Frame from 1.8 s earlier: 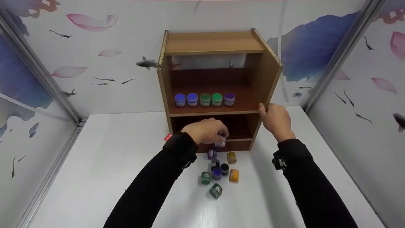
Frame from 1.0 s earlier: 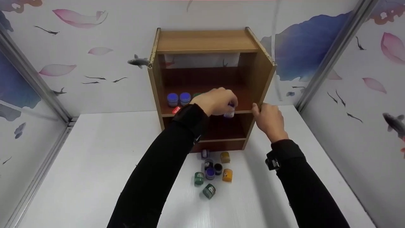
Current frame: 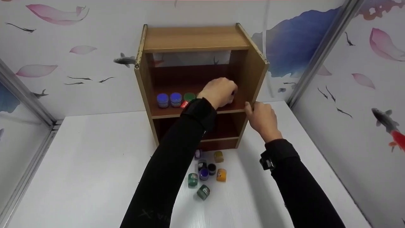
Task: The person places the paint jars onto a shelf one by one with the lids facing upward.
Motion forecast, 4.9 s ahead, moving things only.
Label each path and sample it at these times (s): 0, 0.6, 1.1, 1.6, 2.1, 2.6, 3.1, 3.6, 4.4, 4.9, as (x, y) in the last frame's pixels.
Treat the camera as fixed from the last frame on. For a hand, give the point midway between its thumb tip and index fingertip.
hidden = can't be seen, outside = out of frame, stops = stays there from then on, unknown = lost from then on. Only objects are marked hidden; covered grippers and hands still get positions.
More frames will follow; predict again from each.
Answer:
left hand: (235, 98) (235, 97) (234, 100) (222, 116) (207, 132) (190, 139) (159, 135) (155, 123) (156, 119) (156, 118)
right hand: (252, 111) (252, 110) (252, 110) (253, 110) (252, 110) (251, 110) (253, 120) (236, 154) (199, 177) (194, 177)

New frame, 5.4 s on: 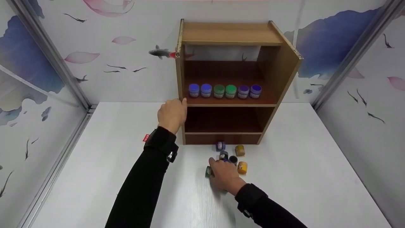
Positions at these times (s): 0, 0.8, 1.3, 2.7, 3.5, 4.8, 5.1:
green paint jar: (209, 172) (213, 169) (213, 171) (235, 147) (259, 117) (266, 93) (265, 94)
right hand: (216, 171) (215, 170) (212, 172) (234, 149) (262, 117) (271, 93) (271, 93)

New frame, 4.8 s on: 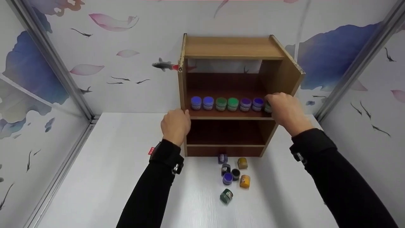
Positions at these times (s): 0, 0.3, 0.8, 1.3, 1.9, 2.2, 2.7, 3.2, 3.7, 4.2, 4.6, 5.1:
right hand: (273, 106) (273, 106) (271, 105) (272, 101) (251, 132) (245, 142) (240, 153) (233, 166) (229, 184) (229, 196) (226, 199) (227, 195)

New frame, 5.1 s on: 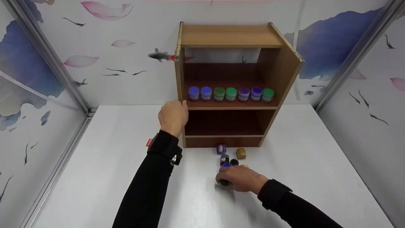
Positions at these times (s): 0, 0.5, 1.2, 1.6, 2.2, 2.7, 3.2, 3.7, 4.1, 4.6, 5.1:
dark green paint jar: (225, 182) (225, 184) (223, 179) (222, 176) (221, 163) (218, 150) (208, 138) (198, 129) (193, 128) stops
right hand: (226, 185) (227, 185) (224, 180) (224, 176) (221, 163) (217, 150) (210, 138) (200, 129) (195, 127) (194, 129) (203, 126)

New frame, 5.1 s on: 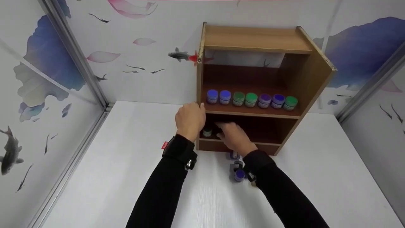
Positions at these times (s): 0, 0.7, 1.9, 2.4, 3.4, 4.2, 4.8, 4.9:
right hand: (219, 130) (241, 144) (242, 156) (240, 155) (238, 155) (236, 158) stops

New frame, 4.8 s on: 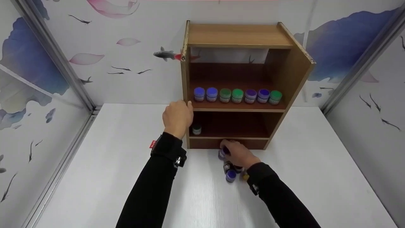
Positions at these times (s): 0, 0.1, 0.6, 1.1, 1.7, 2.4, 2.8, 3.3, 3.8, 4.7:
dark purple paint jar: (223, 153) (224, 152) (223, 152) (222, 150) (219, 139) (212, 129) (209, 128) stops
right hand: (225, 152) (225, 152) (224, 152) (222, 150) (220, 139) (212, 128) (208, 127) (207, 128) (208, 127) (229, 131)

